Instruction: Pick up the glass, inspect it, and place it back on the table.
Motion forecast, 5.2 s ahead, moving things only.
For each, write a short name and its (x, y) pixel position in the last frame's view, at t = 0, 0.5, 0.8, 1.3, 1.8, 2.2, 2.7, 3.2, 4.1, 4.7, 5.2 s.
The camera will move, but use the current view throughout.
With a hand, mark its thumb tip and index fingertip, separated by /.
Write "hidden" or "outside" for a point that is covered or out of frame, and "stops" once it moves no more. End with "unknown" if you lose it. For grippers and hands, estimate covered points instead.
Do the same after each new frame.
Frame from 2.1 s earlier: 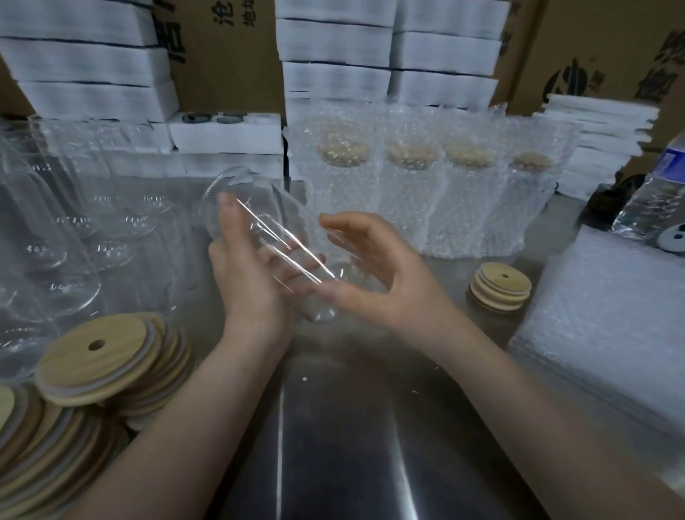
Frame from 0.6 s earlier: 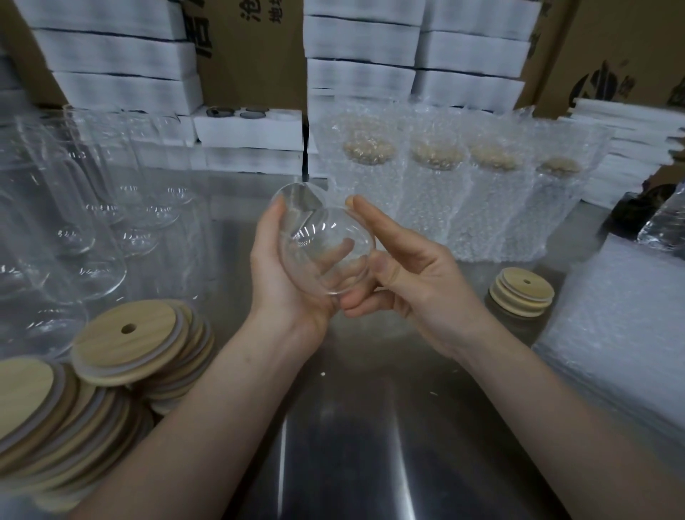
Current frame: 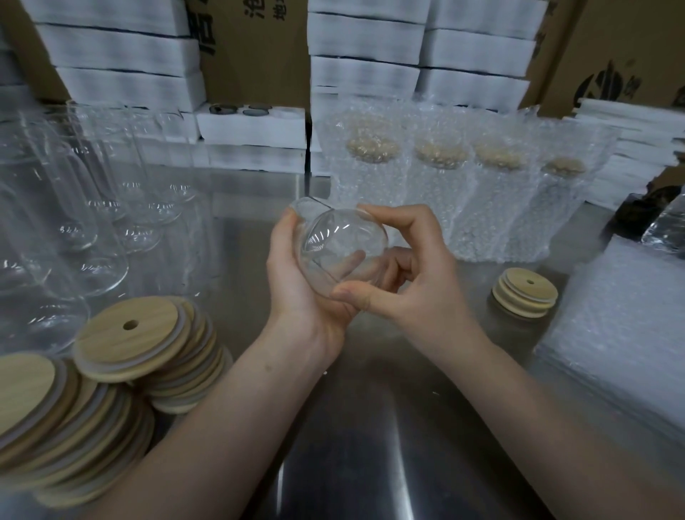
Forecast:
clear drinking glass: (335, 246) (347, 250) (341, 251) (327, 242) (332, 232) (376, 247) (387, 254) (380, 256) (382, 265) (385, 277) (318, 244)
left hand: (299, 205)/(347, 219) (314, 213)/(383, 229) (307, 213)/(359, 224) (290, 208)/(345, 220) (310, 193)/(305, 192) (397, 222)/(340, 174) (382, 218)/(366, 210) (414, 233)/(351, 196) (416, 226)/(361, 189) (351, 207)/(382, 210) (274, 200)/(287, 176)
right hand: (328, 293)/(364, 214) (347, 239)/(385, 224) (385, 223)/(376, 224) (348, 257)/(359, 207) (365, 243)/(380, 225) (407, 222)/(397, 178) (443, 200)/(381, 196) (429, 203)/(403, 194) (428, 204)/(388, 204) (410, 218)/(394, 222) (469, 234)/(472, 217)

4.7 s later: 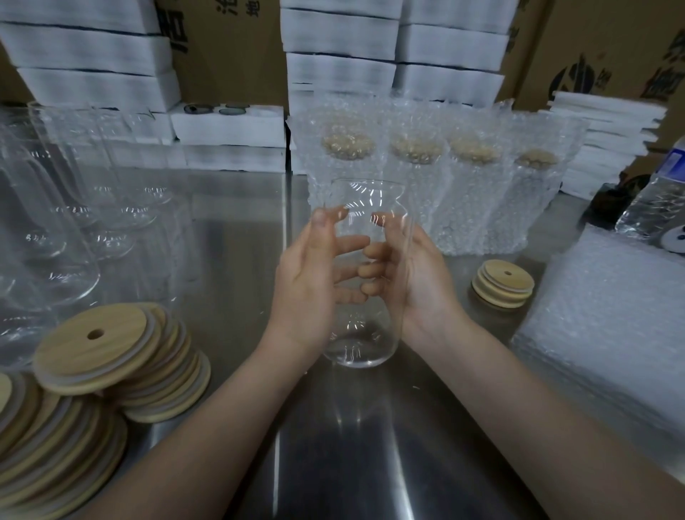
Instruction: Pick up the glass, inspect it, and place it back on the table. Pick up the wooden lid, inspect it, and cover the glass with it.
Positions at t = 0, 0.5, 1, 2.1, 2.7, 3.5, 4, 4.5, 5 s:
clear drinking glass: (362, 274) (292, 244) (265, 235) stops
round wooden lid: (506, 277) (506, 277) hidden (392, 246) (384, 251) (381, 252) (382, 245) (385, 245) (384, 240)
left hand: (322, 205)/(355, 207) (244, 200)/(258, 176) (231, 209)/(212, 184) (354, 237)/(326, 170) (384, 270)/(375, 212) (384, 268)/(374, 251) (377, 266)/(368, 220) (364, 264)/(380, 213) (364, 251)/(374, 223)
right hand: (386, 214)/(370, 219) (446, 228)/(449, 211) (480, 272)/(485, 253) (409, 220)/(374, 217) (384, 222)/(345, 225) (386, 231)/(346, 237) (390, 215)/(352, 222) (388, 211)/(358, 213) (388, 214)/(351, 226)

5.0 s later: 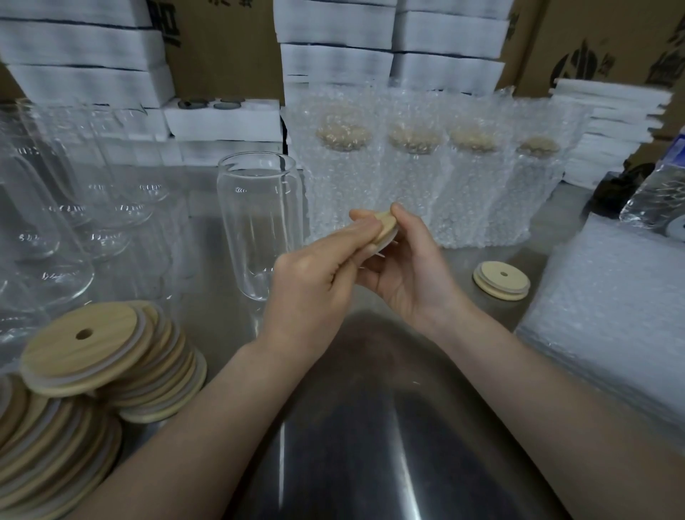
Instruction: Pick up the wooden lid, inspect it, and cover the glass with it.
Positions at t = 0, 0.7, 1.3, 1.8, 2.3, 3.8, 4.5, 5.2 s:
round wooden lid: (378, 231) (360, 250) (365, 238) (347, 237) (375, 241) (371, 245) (380, 235) (396, 223)
left hand: (361, 244)/(370, 215) (325, 216)/(344, 217) (365, 236)/(347, 190) (329, 213)/(332, 200) (337, 219)/(361, 204) (380, 265)/(384, 254) (389, 251)/(344, 270) (315, 223)/(205, 183)
right hand: (385, 205)/(348, 219) (332, 246)/(342, 219) (383, 211)/(351, 204) (334, 261)/(333, 197) (346, 233)/(360, 214) (396, 205)/(360, 210) (400, 200)/(375, 220) (416, 206)/(389, 191)

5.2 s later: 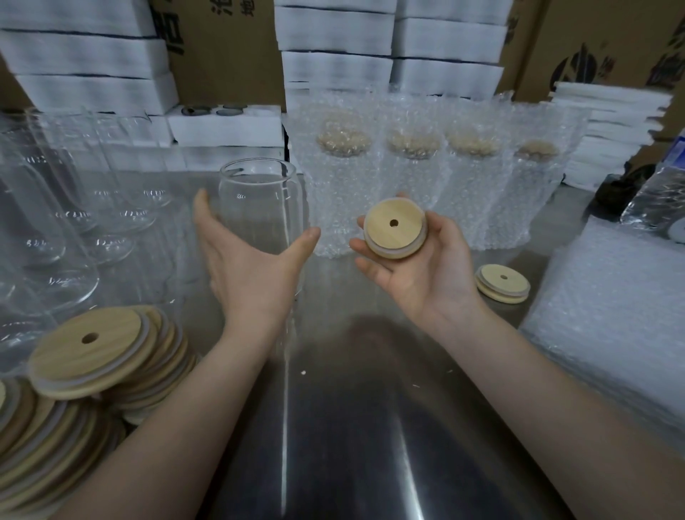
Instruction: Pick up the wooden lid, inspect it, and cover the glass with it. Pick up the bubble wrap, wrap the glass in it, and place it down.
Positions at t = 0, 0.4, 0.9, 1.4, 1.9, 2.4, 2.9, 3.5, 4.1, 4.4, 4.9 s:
clear drinking glass: (262, 229) (279, 228) (309, 231) (307, 233) (305, 234) (304, 235) (302, 235) (294, 227) (251, 228) stops
round wooden lid: (395, 227) (404, 220) (387, 210) (375, 210) (372, 213) (370, 216) (367, 219) (318, 176) (245, 166) (241, 164) (240, 163)
bubble wrap bag: (621, 307) (621, 307) (621, 307) (621, 307) (621, 307) (621, 307) (621, 307) (621, 307) (621, 307) (621, 307) (643, 294)
left hand: (315, 228)/(208, 189) (324, 242)/(251, 198) (332, 269)/(297, 190) (327, 276)/(306, 191) (324, 272)/(306, 193) (321, 270)/(306, 195) (321, 276)/(305, 196) (336, 244)/(258, 183) (299, 227)/(211, 197) (297, 228)/(199, 195) (323, 222)/(302, 155)
right hand: (415, 211)/(389, 196) (421, 204)/(394, 191) (389, 211)/(384, 173) (372, 225)/(374, 177) (369, 230)/(370, 179) (369, 234)/(369, 183) (365, 234)/(365, 185) (447, 206)/(431, 182) (539, 243)/(559, 219) (558, 254)/(578, 231) (580, 240)/(586, 209)

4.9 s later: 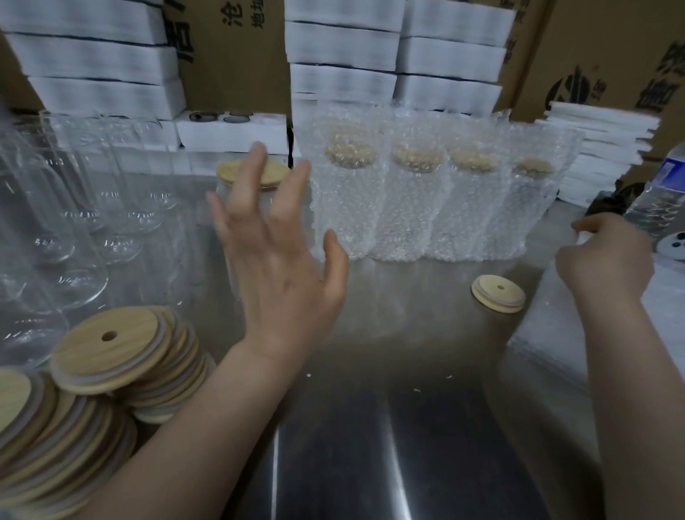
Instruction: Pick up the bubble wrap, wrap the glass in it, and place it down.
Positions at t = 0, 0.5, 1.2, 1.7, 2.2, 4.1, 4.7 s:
clear drinking glass: (257, 234) (257, 234) (257, 234) (257, 234) (257, 234) (257, 234) (347, 204)
round wooden lid: (254, 172) (254, 172) (254, 172) (254, 172) (254, 172) (254, 172) (416, 147)
bubble wrap bag: (632, 306) (511, 272) (446, 281) (391, 281) (367, 279) (384, 260) (351, 268)
left hand: (333, 231)/(319, 168) (425, 308)/(410, 273) (387, 290)/(383, 288) (388, 290)/(370, 282) (367, 287)/(348, 290) (345, 308)/(330, 275) (349, 246)/(353, 274)
right hand: (573, 254)/(580, 224) (515, 223)/(508, 186) (422, 223)/(420, 207) (351, 270)/(353, 246) (389, 268)/(367, 248) (203, 238)/(268, 141) (381, 163)/(396, 150)

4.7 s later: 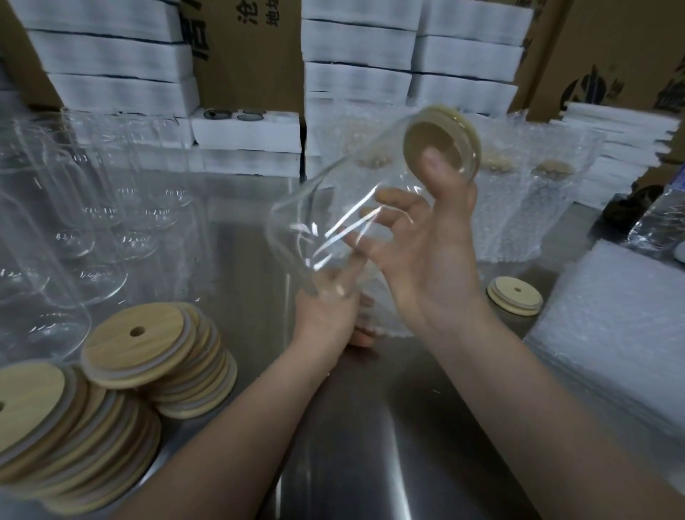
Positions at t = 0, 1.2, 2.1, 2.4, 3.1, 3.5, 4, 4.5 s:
clear drinking glass: (369, 204) (426, 222) (443, 216) (441, 221) (438, 216) (436, 209) (440, 201) (403, 208)
round wooden lid: (442, 147) (468, 151) (509, 167) (508, 177) (503, 163) (486, 146) (503, 146) (445, 159)
bubble wrap bag: (380, 268) (393, 241) (389, 243) (388, 247) (385, 239) (389, 233) (389, 233) (370, 230)
left hand: (368, 246)/(371, 274) (351, 245)/(366, 267) (376, 271)/(370, 240) (371, 273)/(363, 247) (372, 282)/(371, 250) (357, 237)/(362, 231) (416, 294)/(392, 192) (404, 264)/(340, 176)
right hand: (411, 163)/(420, 149) (419, 185)/(473, 142) (457, 169)/(513, 168) (465, 171)/(511, 176) (448, 171)/(513, 164) (421, 184)/(501, 150) (439, 176)/(516, 151) (378, 213)/(462, 162)

